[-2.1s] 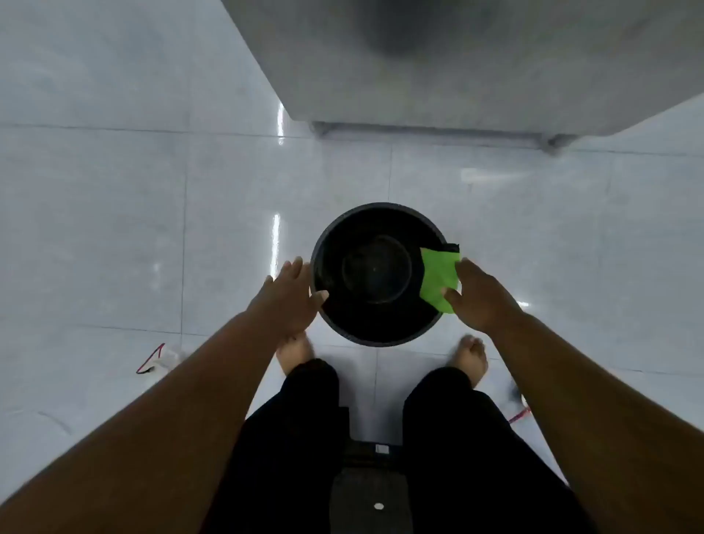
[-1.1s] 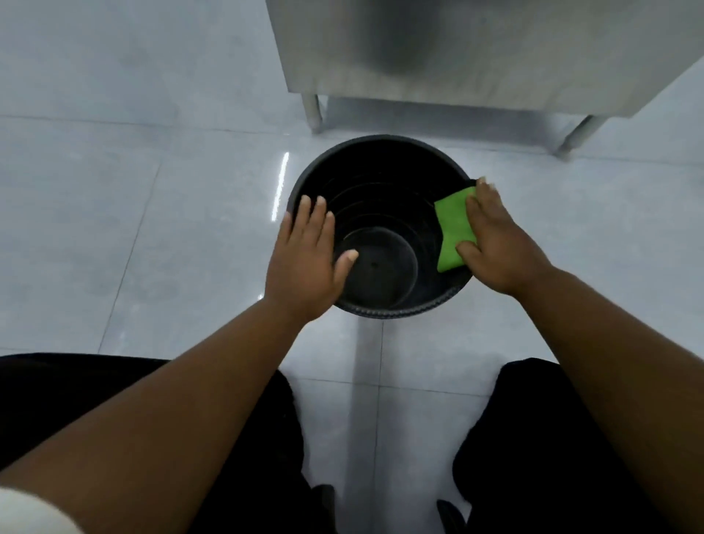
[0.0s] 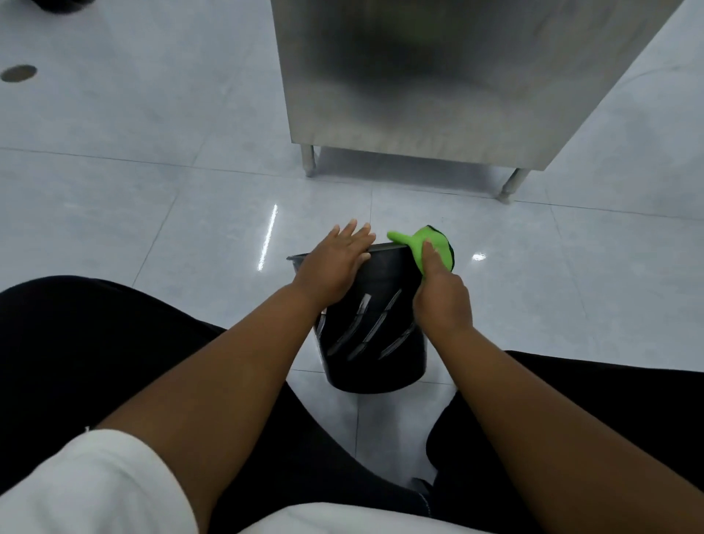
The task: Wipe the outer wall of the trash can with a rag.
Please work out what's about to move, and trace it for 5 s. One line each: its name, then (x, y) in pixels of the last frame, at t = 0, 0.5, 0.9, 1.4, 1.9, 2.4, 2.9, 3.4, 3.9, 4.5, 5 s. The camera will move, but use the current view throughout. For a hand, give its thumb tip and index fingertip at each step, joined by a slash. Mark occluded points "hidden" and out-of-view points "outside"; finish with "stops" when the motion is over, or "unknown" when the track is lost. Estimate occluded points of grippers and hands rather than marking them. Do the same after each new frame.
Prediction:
black plastic trash can: (371, 315) (351, 295) (349, 290) (352, 291) (353, 291) (355, 291) (375, 288) (371, 288) (367, 287) (362, 285) (354, 281)
green rag: (429, 248) (378, 294) (380, 289) (392, 278) (397, 281) (387, 287) (398, 285) (415, 286) (407, 269) (391, 259) (387, 270)
left hand: (364, 250)/(371, 230) (345, 235)/(342, 208) (348, 238)/(343, 210) (346, 238)/(342, 215) (345, 237)/(343, 223) (345, 235)/(343, 220) (331, 248)/(317, 223) (376, 256)/(367, 223) (360, 255)/(358, 225) (340, 256)/(339, 226) (333, 250)/(324, 223)
right hand: (432, 287)/(429, 238) (363, 305)/(365, 287) (351, 299)/(360, 261) (383, 271)/(400, 250) (396, 274)/(411, 257) (364, 292)/(374, 260) (372, 292)/(385, 256) (418, 277)/(433, 263) (405, 264)/(416, 242) (380, 258)/(381, 230) (367, 277)/(376, 244)

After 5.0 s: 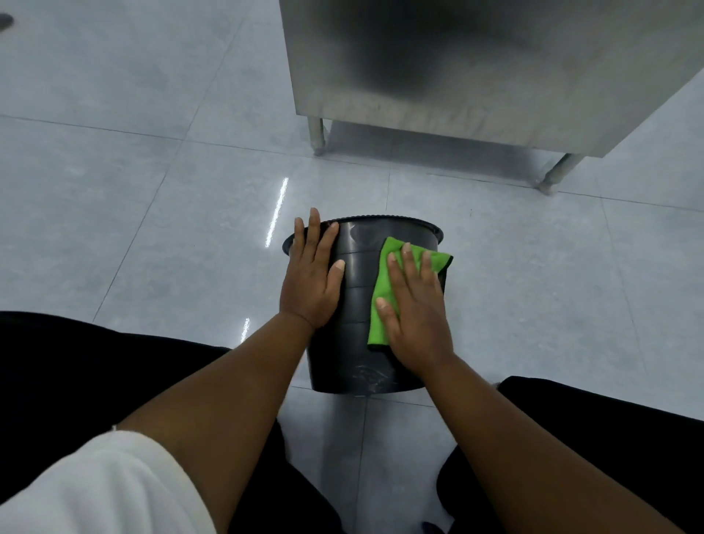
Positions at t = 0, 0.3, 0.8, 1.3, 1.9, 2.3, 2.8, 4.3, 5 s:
black plastic trash can: (364, 302) (362, 301) (377, 300) (384, 297) (381, 298) (391, 298) (386, 297) (389, 294) (387, 290)
green rag: (406, 290) (402, 291) (418, 295) (433, 302) (427, 315) (423, 287) (443, 312) (431, 285) (440, 296)
left hand: (339, 259)/(330, 224) (355, 265)/(322, 233) (332, 267)/(309, 239) (364, 256)/(335, 229) (353, 256)/(325, 228) (330, 267)/(314, 246) (365, 250)/(329, 228) (341, 256)/(320, 235) (373, 255)/(349, 225)
right hand: (380, 297)/(394, 255) (383, 294)/(398, 255) (395, 298)/(419, 259) (431, 299)/(449, 272) (404, 328)/(425, 281) (396, 294)/(421, 248) (450, 297)/(460, 281) (421, 281)/(442, 246) (441, 283)/(461, 262)

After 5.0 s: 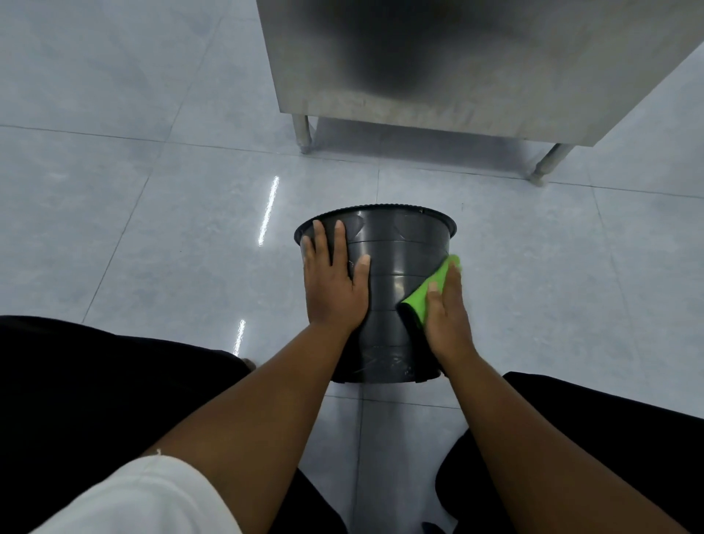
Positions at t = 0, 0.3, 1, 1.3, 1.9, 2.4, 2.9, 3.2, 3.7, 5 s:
black plastic trash can: (378, 292) (373, 291) (384, 288) (391, 285) (377, 282) (367, 280) (378, 295) (378, 291) (379, 289) (382, 284)
green rag: (432, 296) (402, 293) (388, 311) (413, 300) (403, 284) (417, 270) (395, 297) (429, 289) (404, 296) (400, 298)
left hand: (362, 257)/(336, 226) (352, 257)/(326, 225) (346, 236)/(326, 213) (374, 236)/(349, 210) (347, 238)/(319, 212) (319, 241)/(301, 216) (356, 245)/(339, 220) (349, 247)/(325, 218) (352, 245)/(328, 217) (349, 241)/(325, 213)
right hand: (433, 282)/(453, 260) (374, 301)/(378, 256) (355, 322)/(362, 275) (390, 303)/(412, 262) (370, 292)/(386, 245) (406, 270)/(432, 237) (366, 309)/(372, 261) (429, 288)/(450, 259) (377, 305)/(385, 261) (373, 327)/(371, 268)

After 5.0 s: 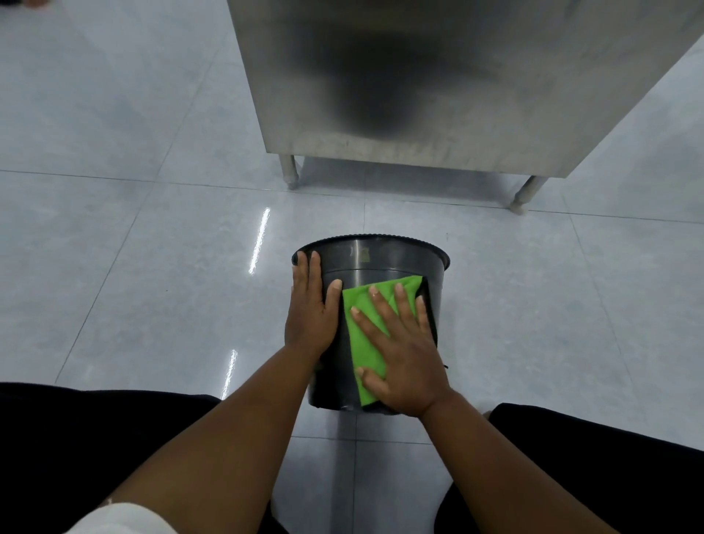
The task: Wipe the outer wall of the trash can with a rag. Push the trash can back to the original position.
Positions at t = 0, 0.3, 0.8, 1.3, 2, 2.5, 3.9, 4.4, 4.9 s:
black plastic trash can: (370, 322) (377, 320) (367, 316) (367, 329) (361, 325) (366, 337) (370, 332) (363, 320) (375, 317)
green rag: (387, 336) (429, 316) (400, 299) (395, 323) (384, 308) (396, 316) (436, 279) (422, 246) (467, 269)
left hand: (334, 280)/(311, 252) (349, 281)/(325, 250) (314, 286)/(295, 258) (315, 282)/(303, 261) (338, 285)/(315, 252) (308, 304)/(290, 280) (349, 290)/(314, 261) (287, 238)/(275, 265) (314, 266)/(297, 245)
right hand: (361, 367)/(357, 306) (421, 328)/(434, 284) (379, 308)/(387, 263) (366, 341)/(388, 292) (358, 317)/(363, 270) (366, 326)/(388, 282) (447, 268)/(431, 282) (431, 228)/(415, 236) (479, 237)/(443, 248)

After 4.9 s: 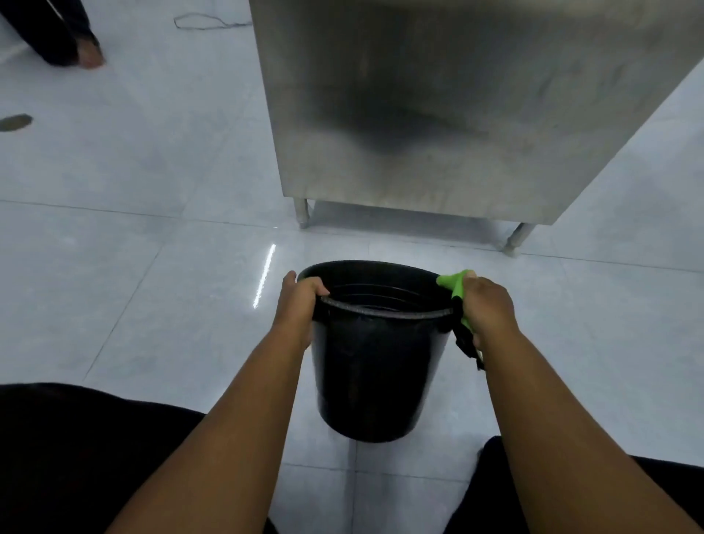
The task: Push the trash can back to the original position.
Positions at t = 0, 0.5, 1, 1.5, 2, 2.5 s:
black plastic trash can: (377, 344) (394, 365) (391, 363) (394, 369) (409, 369) (409, 368)
green rag: (460, 302) (459, 336) (459, 342) (455, 350) (481, 340) (480, 353)
left hand: (324, 295)/(309, 277) (338, 337)/(319, 291) (318, 337)/(308, 292) (338, 319)/(314, 279) (341, 348)/(325, 305) (344, 349)/(327, 303)
right hand: (470, 274)/(439, 283) (442, 335)/(442, 320) (461, 349)/(476, 316) (450, 357)/(461, 320) (501, 358)/(493, 333) (494, 362)/(494, 332)

